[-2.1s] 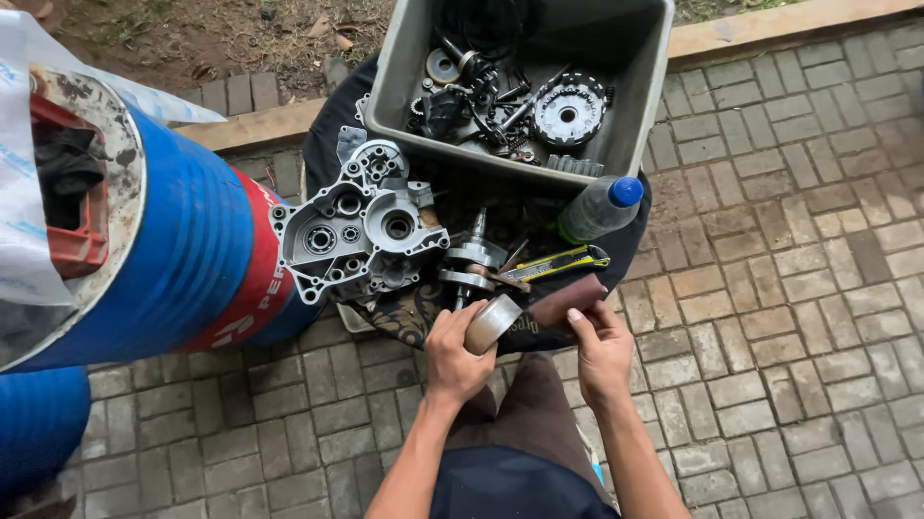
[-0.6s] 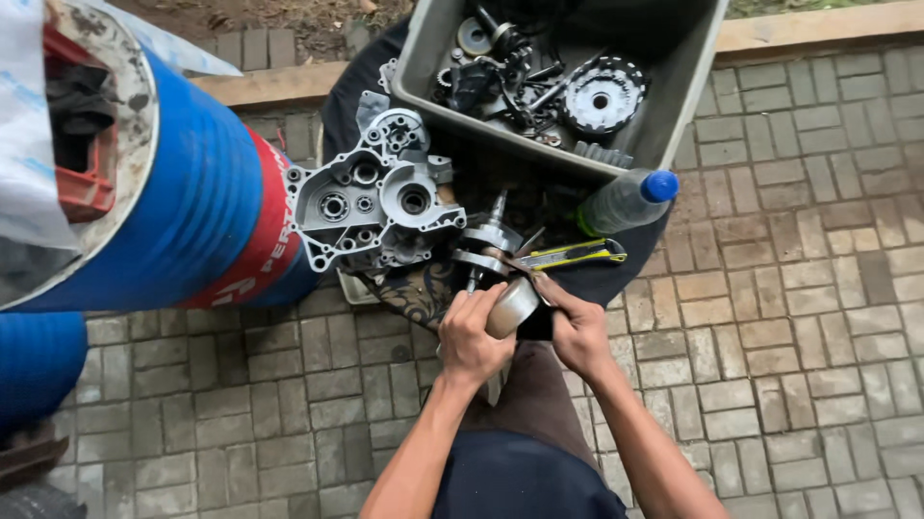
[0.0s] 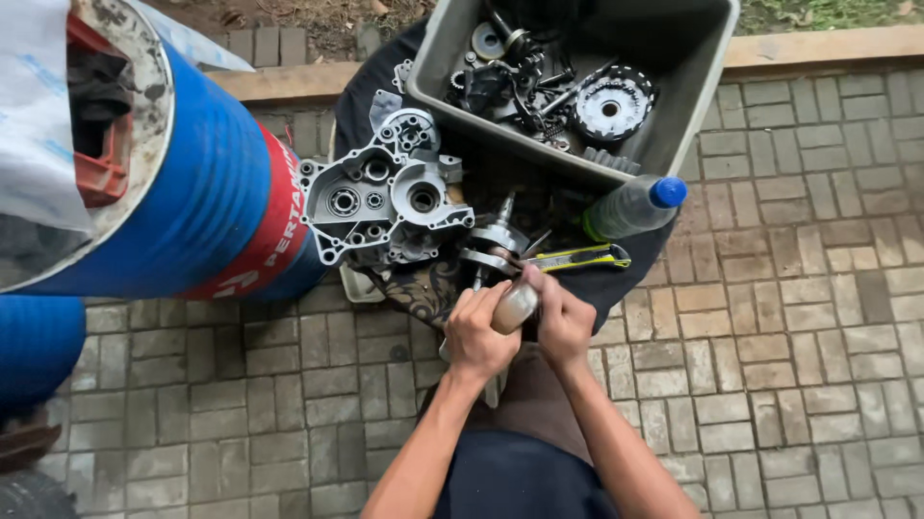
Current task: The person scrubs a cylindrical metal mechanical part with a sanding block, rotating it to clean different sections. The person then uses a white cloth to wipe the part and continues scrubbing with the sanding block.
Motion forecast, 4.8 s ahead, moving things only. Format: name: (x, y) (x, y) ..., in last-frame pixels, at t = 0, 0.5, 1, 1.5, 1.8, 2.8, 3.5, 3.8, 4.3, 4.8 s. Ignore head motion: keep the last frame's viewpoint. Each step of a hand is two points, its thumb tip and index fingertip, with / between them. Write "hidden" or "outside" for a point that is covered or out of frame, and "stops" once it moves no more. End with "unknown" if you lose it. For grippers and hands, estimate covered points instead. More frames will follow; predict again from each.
cylindrical metal flywheel: (514, 307) (513, 311) (513, 312) (517, 307) (515, 309) (524, 317) (543, 301) (542, 305) (542, 292) (540, 291)
reddish-brown sanding block: (531, 278) (529, 289) (521, 291) (590, 317) (591, 313) (597, 274) (568, 269) (555, 267) (539, 288) (538, 299)
left hand: (513, 314)/(509, 283) (515, 322)/(514, 286) (512, 310)/(517, 286) (515, 333)/(510, 287) (517, 332)/(507, 291) (533, 327)/(505, 303) (543, 311)/(534, 278) (538, 308)/(533, 280) (564, 301)/(543, 297) (547, 302)/(536, 299)
right hand: (544, 276)/(525, 275) (543, 296)/(527, 284) (533, 307)/(513, 298) (604, 306)/(608, 299) (596, 309)/(607, 307) (605, 288)/(582, 266) (574, 286)/(552, 261) (568, 281)/(549, 269) (550, 314)/(527, 302) (546, 332)/(523, 313)

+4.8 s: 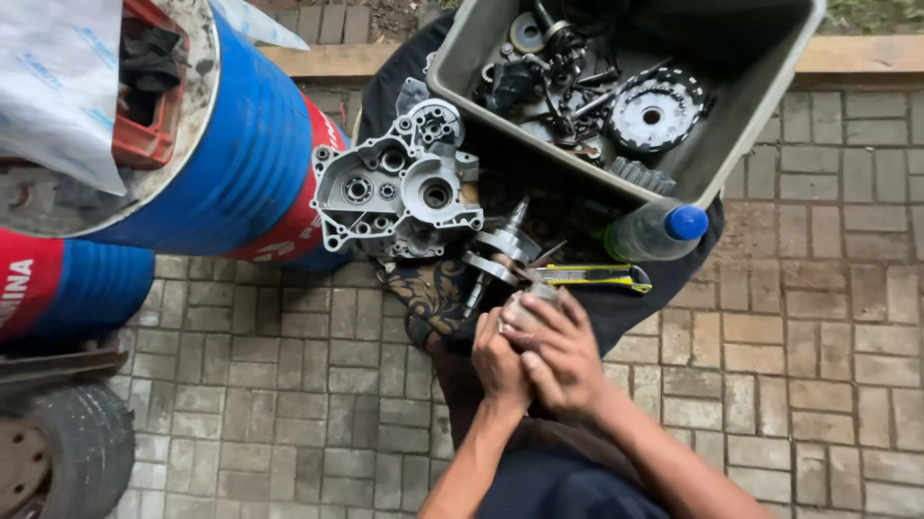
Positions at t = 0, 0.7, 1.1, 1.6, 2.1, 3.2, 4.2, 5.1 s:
reddish-brown sanding block: (520, 319) (528, 290) (528, 290) (534, 308) (528, 318) hidden hidden (515, 313)
left hand: (533, 322)/(524, 316) (537, 321)/(520, 301) (526, 332)/(516, 303) (545, 321)/(521, 303) (537, 318)/(524, 304) (517, 325)/(508, 295) stops
right hand: (523, 355)/(502, 330) (548, 311)/(520, 290) (547, 317)/(523, 293) (543, 326)/(517, 301) (536, 334)/(509, 312) (503, 339)/(511, 299) (498, 341)/(517, 314) (496, 332)/(515, 306)

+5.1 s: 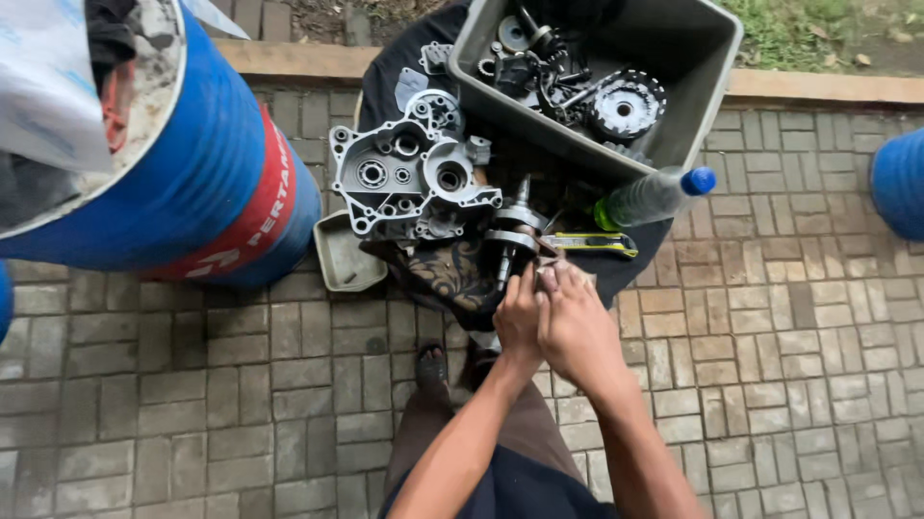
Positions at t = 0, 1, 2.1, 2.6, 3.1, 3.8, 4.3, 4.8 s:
reddish-brown sanding block: (550, 277) hidden hidden hidden (574, 303) (569, 327) (584, 303) (552, 259)
left hand: (553, 285)/(534, 262) (562, 292)/(538, 260) (542, 286)/(534, 261) (560, 293)/(542, 258) (563, 299)/(536, 262) (542, 301)/(524, 280) (549, 287)/(537, 258) (520, 268)/(536, 254)
right hand: (538, 295)/(544, 272) (537, 272)/(541, 254) (539, 286)/(541, 261) (543, 269)/(548, 251) (559, 326)/(559, 300) (598, 312)/(569, 320) (612, 295)/(587, 293) (584, 264)/(568, 258)

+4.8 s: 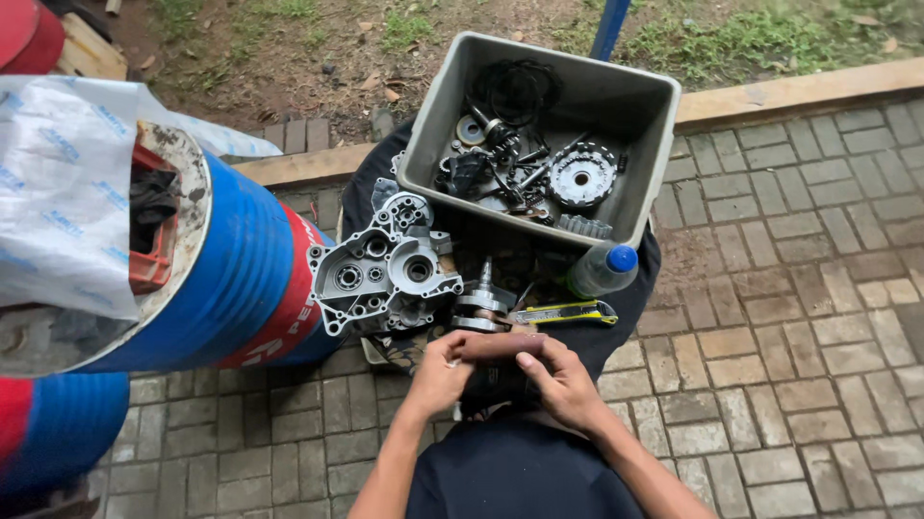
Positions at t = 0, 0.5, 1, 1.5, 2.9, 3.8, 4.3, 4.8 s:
cylindrical metal flywheel: (498, 375) (498, 375) (524, 368) (524, 345) (522, 371) (527, 378) stops
reddish-brown sanding block: (500, 346) (506, 341) (511, 334) (515, 346) (513, 362) (520, 343) (519, 370) (525, 327)
left hand: (479, 355)/(492, 339) (470, 221)/(468, 216) (503, 341)/(505, 327) (526, 371)/(525, 347) (558, 410)/(526, 371) (569, 393)/(520, 334) (585, 432)/(513, 365) (568, 387)/(520, 320)
right hand: (521, 353)/(508, 347) (524, 351)/(514, 348) (529, 359)/(518, 330) (546, 316)/(518, 320) (527, 350)/(505, 333) (519, 354)/(505, 341) (522, 354)/(501, 338) (513, 353)/(503, 334)

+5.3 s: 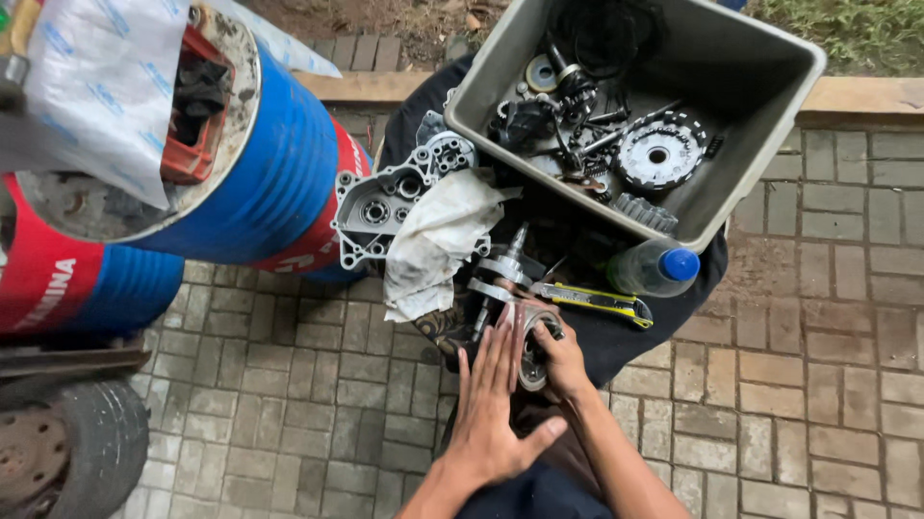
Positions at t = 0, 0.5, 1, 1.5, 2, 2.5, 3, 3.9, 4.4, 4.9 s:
cylindrical metal flywheel: (534, 347) (593, 391) (616, 374) (562, 344) (523, 338) (534, 348) (535, 349) (509, 338) (523, 342) (504, 339)
reddish-brown sanding block: (515, 334) (507, 340) (542, 338) (520, 336) (502, 341) (508, 336) stops
left hand: (561, 423)/(516, 329) (496, 349)/(507, 340) (531, 329)/(520, 341) (515, 344)/(511, 339) (502, 366)/(492, 339) (500, 346)/(494, 340) (498, 357)/(495, 351) (493, 356)/(492, 356) stops
right hand: (536, 324)/(524, 305) (608, 372)/(599, 347) (611, 367)/(640, 331) (558, 348)/(567, 302) (512, 350)/(517, 309) (532, 348)/(524, 324) (535, 347)/(526, 326) (517, 339)/(506, 321) (538, 338)/(524, 322) (518, 332)/(501, 320)

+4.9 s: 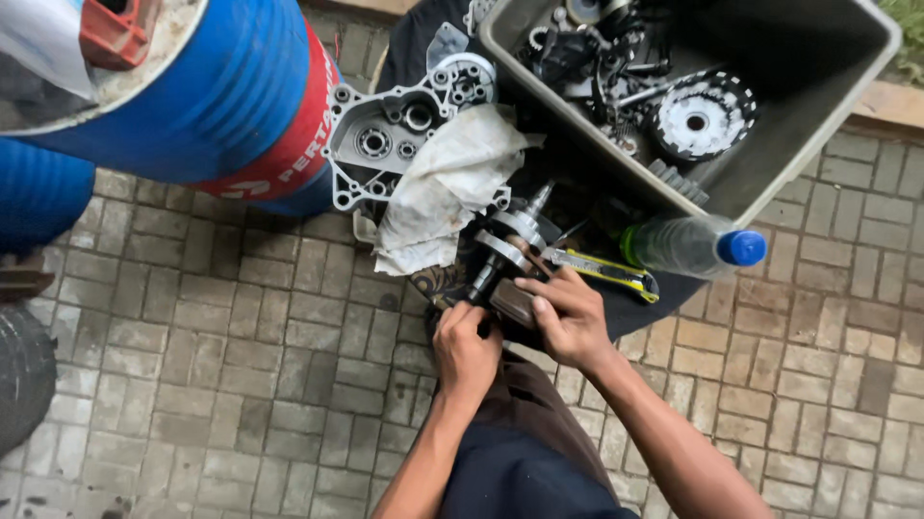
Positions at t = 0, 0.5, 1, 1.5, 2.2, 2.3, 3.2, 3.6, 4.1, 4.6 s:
cylindrical metal flywheel: (520, 304) (551, 323) (524, 306) (546, 320) (552, 323) (529, 310) (539, 315) (519, 304) (613, 354) (612, 362)
reddish-brown sanding block: (513, 299) (514, 301) (515, 300) (516, 299) (516, 302) (516, 302) (512, 297) (521, 302) (532, 308) (532, 308)
right hand: (537, 299)/(517, 283) (568, 317)/(547, 302) (540, 300)/(524, 286) (569, 311)/(547, 297) (582, 318)/(554, 300) (560, 305)/(533, 286) (579, 319)/(549, 293) (551, 308)/(525, 282) (645, 333)/(610, 332) (653, 346)/(597, 346)

